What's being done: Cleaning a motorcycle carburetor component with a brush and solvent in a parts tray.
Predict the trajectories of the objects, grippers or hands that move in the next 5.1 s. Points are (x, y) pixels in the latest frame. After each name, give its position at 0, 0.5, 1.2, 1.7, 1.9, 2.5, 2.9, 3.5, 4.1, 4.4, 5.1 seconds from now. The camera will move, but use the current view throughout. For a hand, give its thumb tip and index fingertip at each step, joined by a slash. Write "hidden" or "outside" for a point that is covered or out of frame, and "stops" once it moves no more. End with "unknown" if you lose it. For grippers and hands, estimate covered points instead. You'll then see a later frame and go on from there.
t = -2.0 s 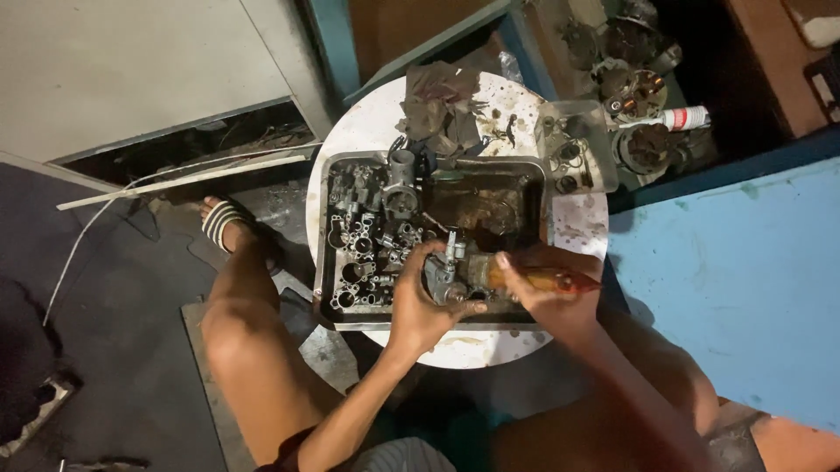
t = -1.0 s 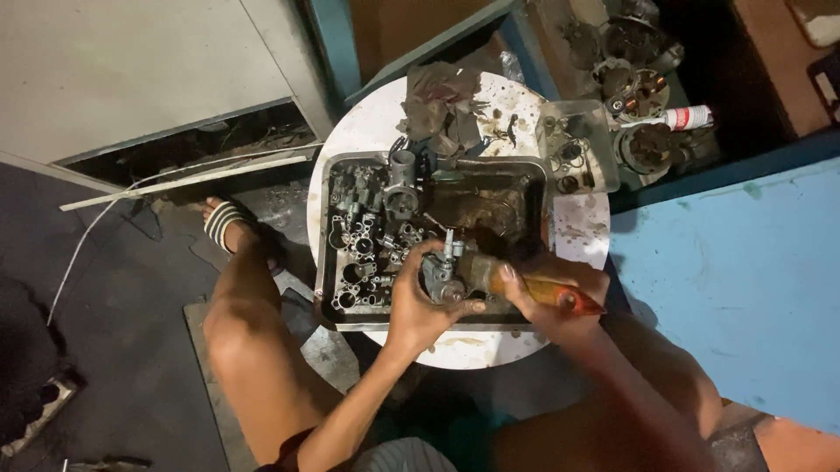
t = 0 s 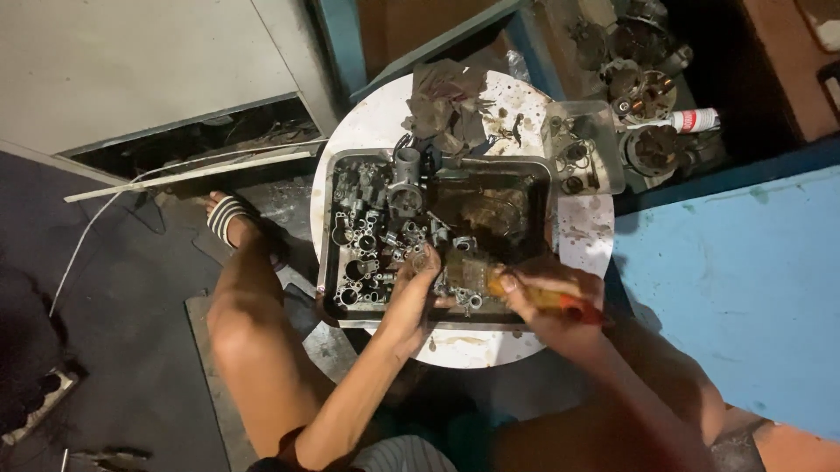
silver carburetor body: (446, 266) (439, 259) (438, 263) (423, 255) (424, 253) (413, 250) (419, 253) (436, 248) (451, 264) (451, 258) (437, 250)
paintbrush with orange, red-tipped handle: (522, 290) (517, 299) (516, 275) (507, 301) (484, 302) (515, 296) (516, 275) (526, 264) (522, 276) (534, 274) (564, 270)
left hand: (434, 243)/(424, 255) (429, 231)/(430, 241) (416, 226)/(419, 235) (394, 223)/(407, 233) (393, 234)/(420, 237) (376, 234)/(411, 224) (391, 242)/(411, 235) (402, 236)/(425, 230) (423, 239)/(441, 234) (439, 258)/(445, 252) (423, 248)/(429, 246)
right hand: (502, 278)/(517, 279) (508, 294)/(518, 297) (487, 262)/(497, 255) (501, 322)/(490, 290) (481, 324)/(467, 300) (504, 314)/(509, 293) (605, 312)/(546, 270) (506, 267)/(532, 252) (497, 276)/(506, 265) (542, 282)/(549, 275) (552, 273)/(552, 262)

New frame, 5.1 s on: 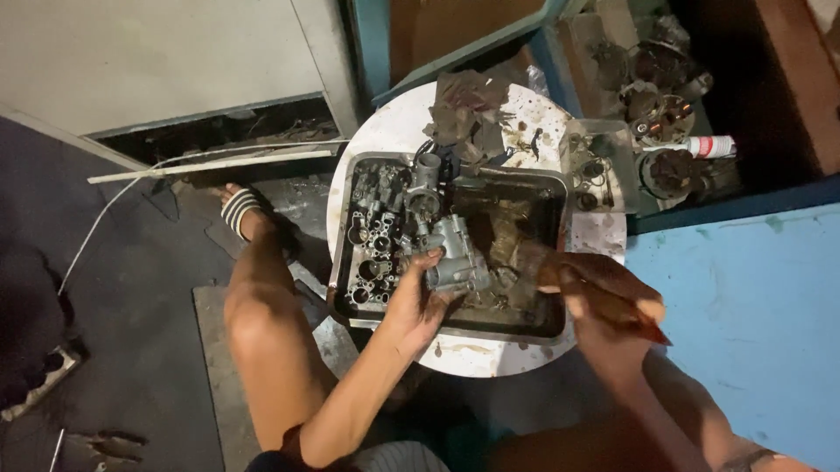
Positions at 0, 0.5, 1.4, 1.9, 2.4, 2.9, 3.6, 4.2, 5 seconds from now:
silver carburetor body: (453, 257) (460, 272) (455, 267) (458, 268) (459, 272) (462, 273) (457, 264) (452, 268) (454, 272)
paintbrush with orange, red-tipped handle: (577, 285) (550, 292) (541, 318) (577, 304) (542, 305) (576, 295) (594, 304) (579, 296) (571, 280)
left hand: (439, 253)/(444, 252) (457, 274)/(452, 265) (461, 267)/(440, 265) (464, 257)/(450, 271) (455, 253)/(457, 258) (456, 257)/(463, 260) (446, 243)/(468, 245) (432, 247)/(459, 252) (439, 248)/(459, 251)
right hand: (566, 287)/(566, 276) (542, 273)/(540, 266) (579, 295)/(556, 292) (589, 287)/(574, 281) (558, 298)/(559, 284) (529, 294)/(546, 287) (557, 301)/(568, 296) (562, 256)/(578, 255) (540, 266)/(557, 263)

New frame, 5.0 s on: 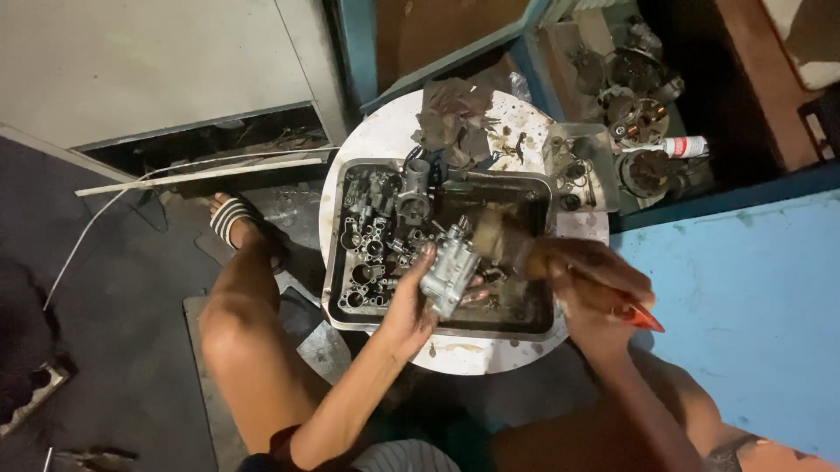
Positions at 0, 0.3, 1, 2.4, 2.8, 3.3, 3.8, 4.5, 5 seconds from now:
silver carburetor body: (448, 269) (449, 272) (431, 276) (438, 267) (439, 269) (441, 267) (439, 276) (444, 277) (448, 276)
paintbrush with orange, red-tipped handle: (559, 273) (557, 287) (521, 313) (537, 294) (531, 313) (504, 342) (515, 323) (519, 331) (546, 315)
left hand: (432, 247)/(452, 249) (444, 243)/(421, 248) (436, 253)/(402, 250) (443, 257)/(400, 241) (445, 261)/(419, 244) (445, 264)/(413, 246) (438, 262)/(421, 254) (434, 250)/(457, 272) (435, 251)/(460, 269)
right hand: (530, 261)/(545, 257) (521, 273)/(533, 270) (489, 302)/(497, 307) (513, 292)/(523, 286) (510, 314)/(519, 302) (506, 339)/(503, 321) (518, 334)/(510, 324) (519, 348)/(525, 327) (530, 327)/(542, 307)

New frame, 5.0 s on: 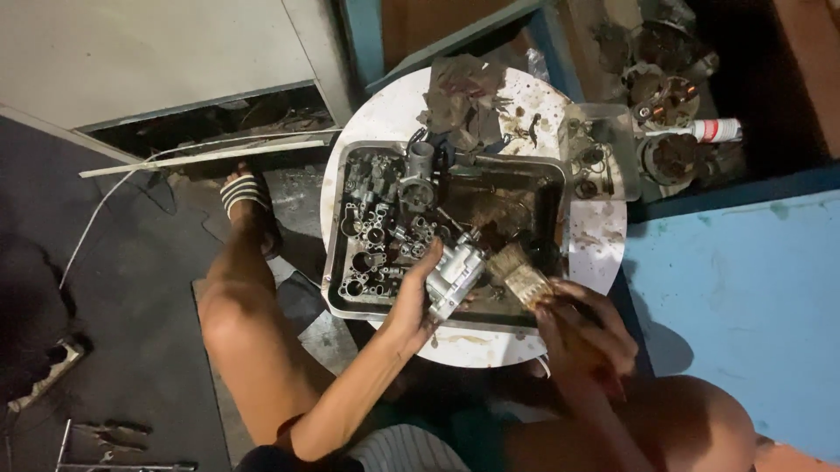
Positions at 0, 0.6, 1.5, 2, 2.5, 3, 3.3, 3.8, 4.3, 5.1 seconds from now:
paintbrush with orange, red-tipped handle: (556, 315) (528, 330) (521, 331) (529, 324) (508, 339) (541, 322) (544, 323) (573, 313) (562, 310) (561, 307)
left hand: (440, 244)/(466, 264) (459, 255)/(431, 239) (459, 259)/(441, 242) (452, 247)/(443, 240) (443, 239)/(419, 235) (431, 236)/(459, 251) (443, 235)/(460, 246) (447, 252)/(466, 255) (460, 255)/(451, 258) (470, 258)/(444, 245)
right hand: (539, 327)/(552, 307) (523, 347)/(529, 323) (513, 325)/(528, 308) (514, 335)/(519, 311) (493, 340)/(502, 325) (528, 326)/(533, 310) (532, 313)/(536, 308) (564, 302)/(574, 290) (552, 297)/(560, 293) (542, 285)/(552, 291)

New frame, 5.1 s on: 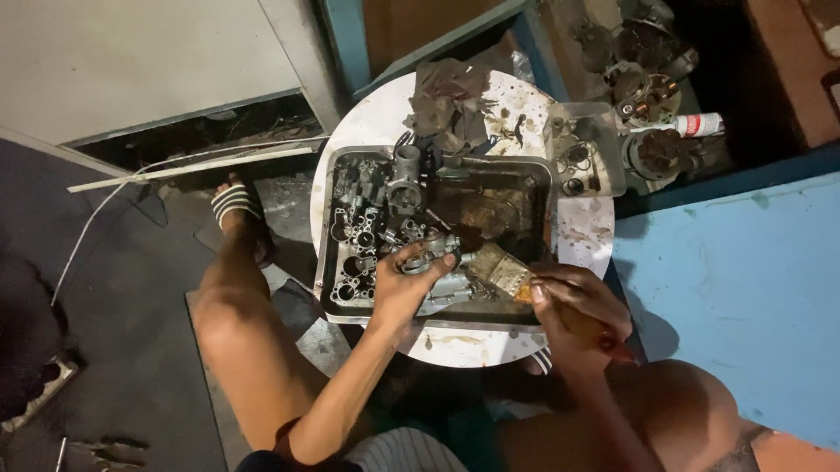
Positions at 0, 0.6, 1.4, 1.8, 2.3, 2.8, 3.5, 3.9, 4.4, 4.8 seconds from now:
paintbrush with orange, red-tipped handle: (546, 300) (542, 301) (537, 315) (528, 317) (538, 309) (558, 303) (563, 299) stops
left hand: (456, 255)/(431, 244) (446, 249)/(417, 242) (434, 247)/(419, 247) (434, 248)/(411, 245) (439, 249)/(432, 240) (451, 255)/(435, 246) stops
right hand: (526, 279)/(537, 285) (532, 290)/(533, 290) (521, 299)/(524, 289) (511, 317)/(515, 298) (523, 301)/(530, 288) (545, 288)/(539, 281) (554, 283)/(561, 282) (535, 278)/(552, 288) (540, 287)/(569, 285) (547, 277)/(572, 277)

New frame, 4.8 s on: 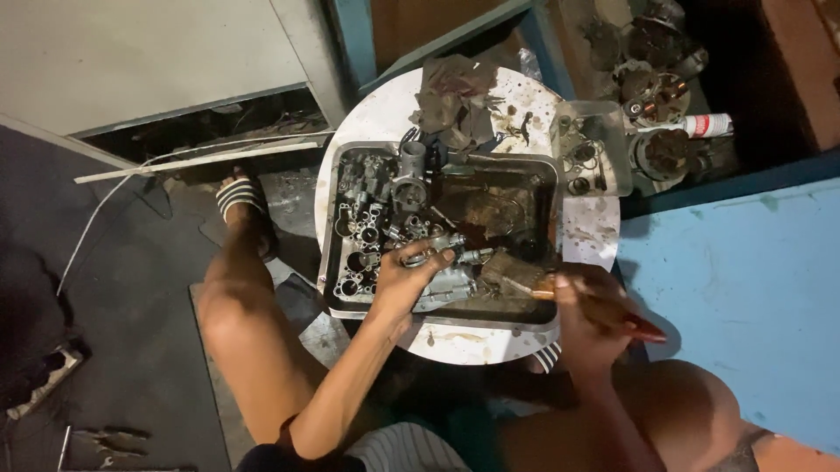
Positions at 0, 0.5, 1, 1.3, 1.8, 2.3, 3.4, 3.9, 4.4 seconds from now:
paintbrush with orange, red-tipped handle: (570, 296) (569, 301) (554, 296) (552, 302) (536, 307) (544, 310) (566, 307) (557, 288) (574, 284)
left hand: (455, 255)/(440, 246) (452, 258)/(439, 250) (448, 255)/(438, 249) (449, 255)/(437, 250) (438, 251)/(434, 252) (431, 251)/(430, 260) (450, 259)/(439, 255) (475, 294)/(455, 255) (484, 297)/(456, 253)
right hand: (551, 277)/(577, 277) (548, 279)/(568, 284) (540, 295)/(555, 291) (531, 293)/(545, 284) (520, 311)/(528, 291) (530, 327)/(533, 302) (564, 331)/(577, 293) (548, 279)/(570, 271) (564, 300)/(573, 282)

